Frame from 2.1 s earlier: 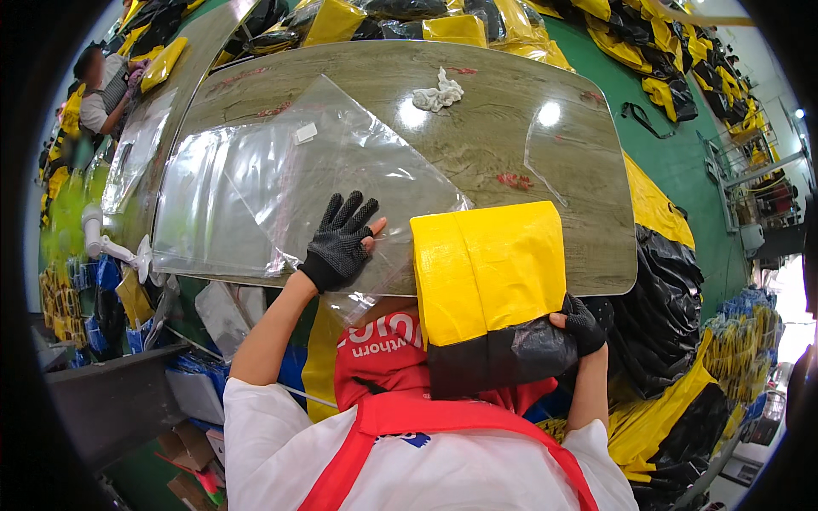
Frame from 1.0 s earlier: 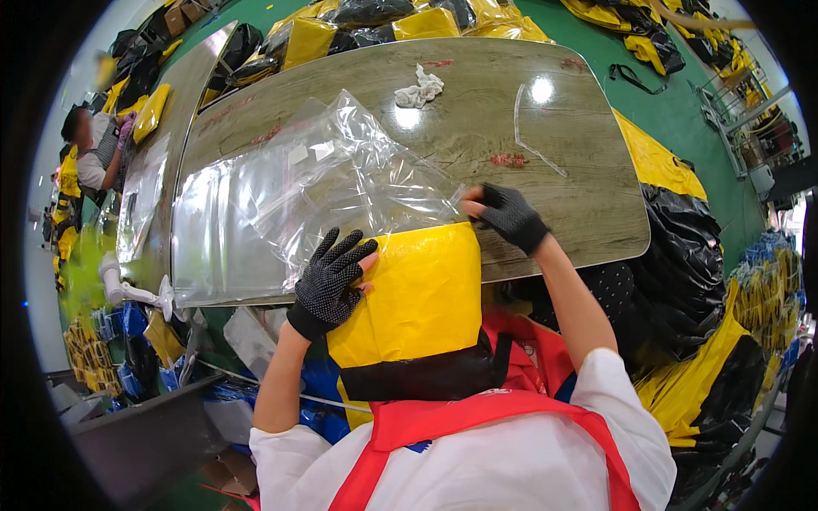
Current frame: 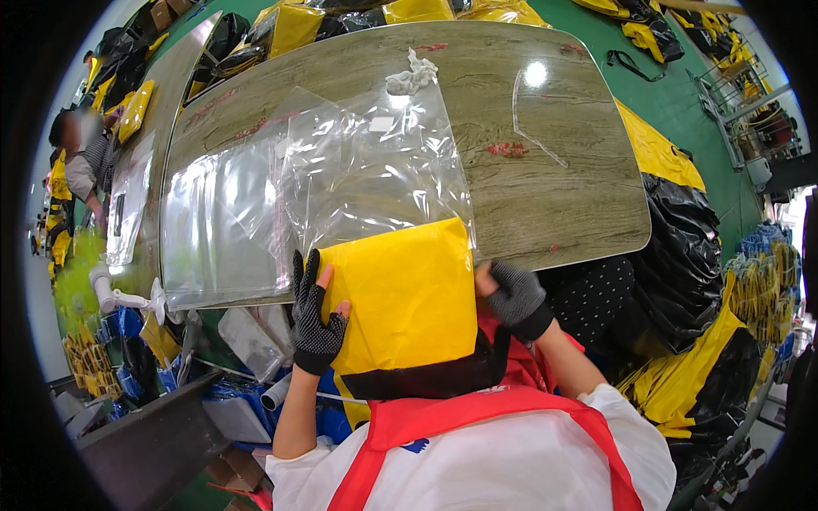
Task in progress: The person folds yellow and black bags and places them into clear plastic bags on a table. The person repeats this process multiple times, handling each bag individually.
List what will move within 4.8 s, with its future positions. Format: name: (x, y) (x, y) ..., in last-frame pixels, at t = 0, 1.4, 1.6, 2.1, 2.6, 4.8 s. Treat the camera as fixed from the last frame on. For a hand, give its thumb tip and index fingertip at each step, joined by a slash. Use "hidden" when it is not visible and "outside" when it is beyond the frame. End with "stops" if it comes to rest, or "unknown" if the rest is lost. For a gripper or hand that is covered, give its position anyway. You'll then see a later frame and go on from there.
folded yellow and black bag: (406, 310) (469, 312) (447, 315) (456, 313) (426, 320) (427, 221)
clear plastic bag: (381, 185) (461, 208) (431, 208) (446, 226) (418, 229) (384, 202)
left hand: (341, 300)/(332, 265) (413, 378)/(403, 328) (391, 354)/(391, 319) (399, 305)/(396, 285) (371, 333)/(374, 302) (426, 304)/(417, 291)
right hand: (484, 267)/(482, 264) (516, 376)/(513, 325) (496, 346)/(499, 317) (513, 301)/(513, 276) (486, 336)/(481, 304) (503, 298)/(544, 231)

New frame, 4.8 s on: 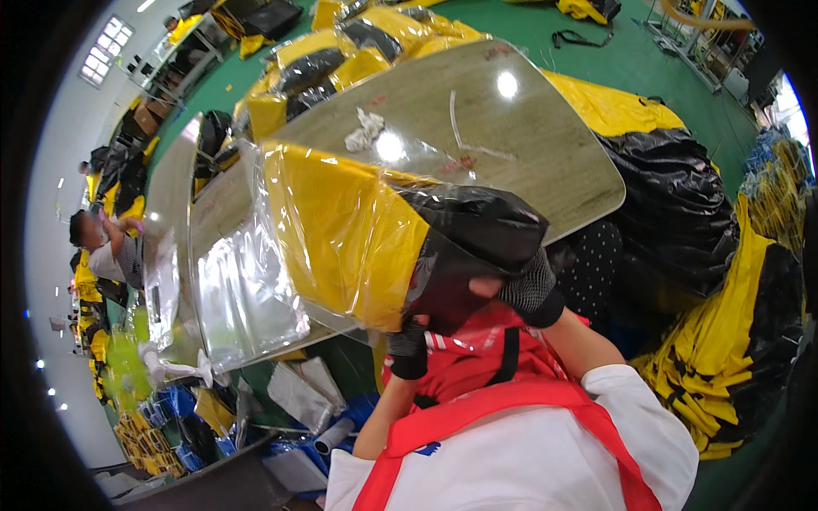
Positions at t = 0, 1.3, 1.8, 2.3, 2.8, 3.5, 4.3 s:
folded yellow and black bag: (403, 243) (436, 218) (412, 216) (456, 309) (473, 313) (459, 314) (449, 316)
clear plastic bag: (364, 236) (417, 214) (397, 191) (441, 260) (461, 272) (447, 284) (437, 287)
left hand: (430, 316)/(421, 308) (451, 247)/(419, 207) (402, 304)/(386, 269) (406, 345)/(401, 323) (429, 345)/(431, 327) (412, 372)/(403, 353) (438, 367)/(424, 350)
right hand: (473, 286)/(485, 219) (480, 256)/(485, 224) (520, 258)/(504, 236) (508, 303)/(495, 280) (530, 300)/(525, 280) (526, 341)/(527, 340) (502, 359)/(500, 313)

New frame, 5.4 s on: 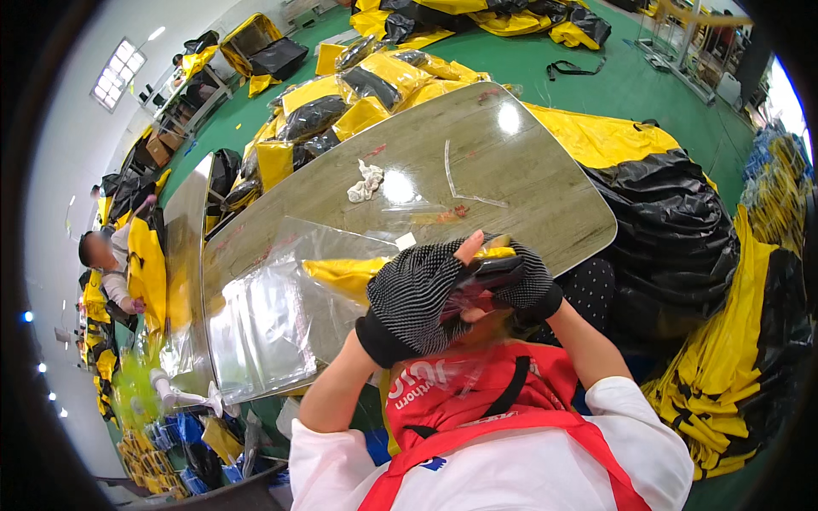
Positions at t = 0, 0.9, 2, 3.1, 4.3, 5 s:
folded yellow and black bag: (415, 275) (389, 222) (374, 187) (455, 238) (435, 330) (432, 326)
clear plastic bag: (415, 281) (400, 249) (381, 232) (444, 232) (428, 298) (425, 304)
thin adhesive backing strip: hidden hidden hidden hidden (388, 212) (424, 191)
left hand: (469, 310)/(454, 235) (368, 283)/(325, 252) (200, 200)/(219, 191) (347, 232)/(356, 229) (328, 247)/(346, 244) (321, 244)/(336, 247)
right hand: (485, 289)/(484, 245) (494, 210)/(508, 151) (481, 48)/(463, 45) (539, 143)/(527, 151) (371, 158)/(374, 158) (549, 62)/(543, 62)

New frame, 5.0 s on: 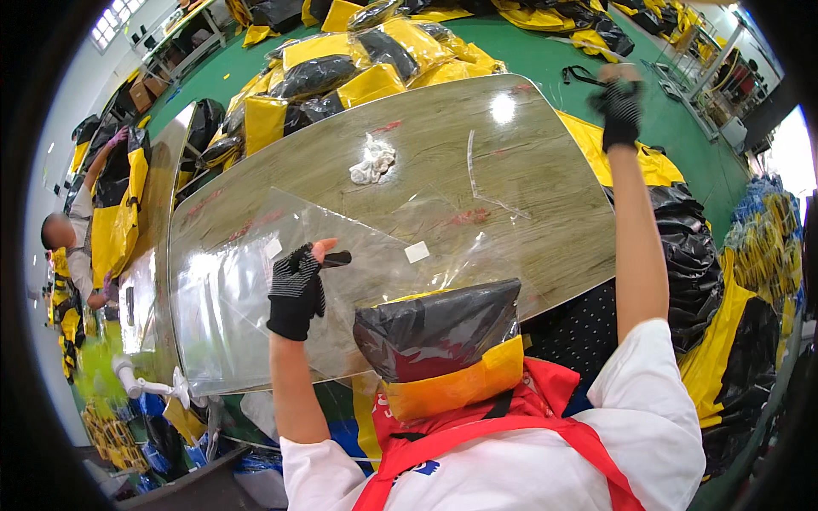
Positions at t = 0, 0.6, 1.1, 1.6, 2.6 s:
folded yellow and black bag: (445, 347) (442, 349) (449, 343) (306, 37) (306, 37)
clear plastic bag: (437, 322) (436, 341) (443, 334) (302, 38) (302, 38)
thin adhesive backing strip: (431, 181) (469, 167) stops
left hand: (321, 242)/(336, 244) (302, 345)/(323, 331) (401, 354)/(389, 333) (299, 161)/(304, 154) (371, 294)/(348, 255)
right hand: (611, 82)/(602, 80) (540, 298)/(529, 289) (471, 246)/(468, 231) (354, 169)/(363, 155) (579, 191)/(591, 184)

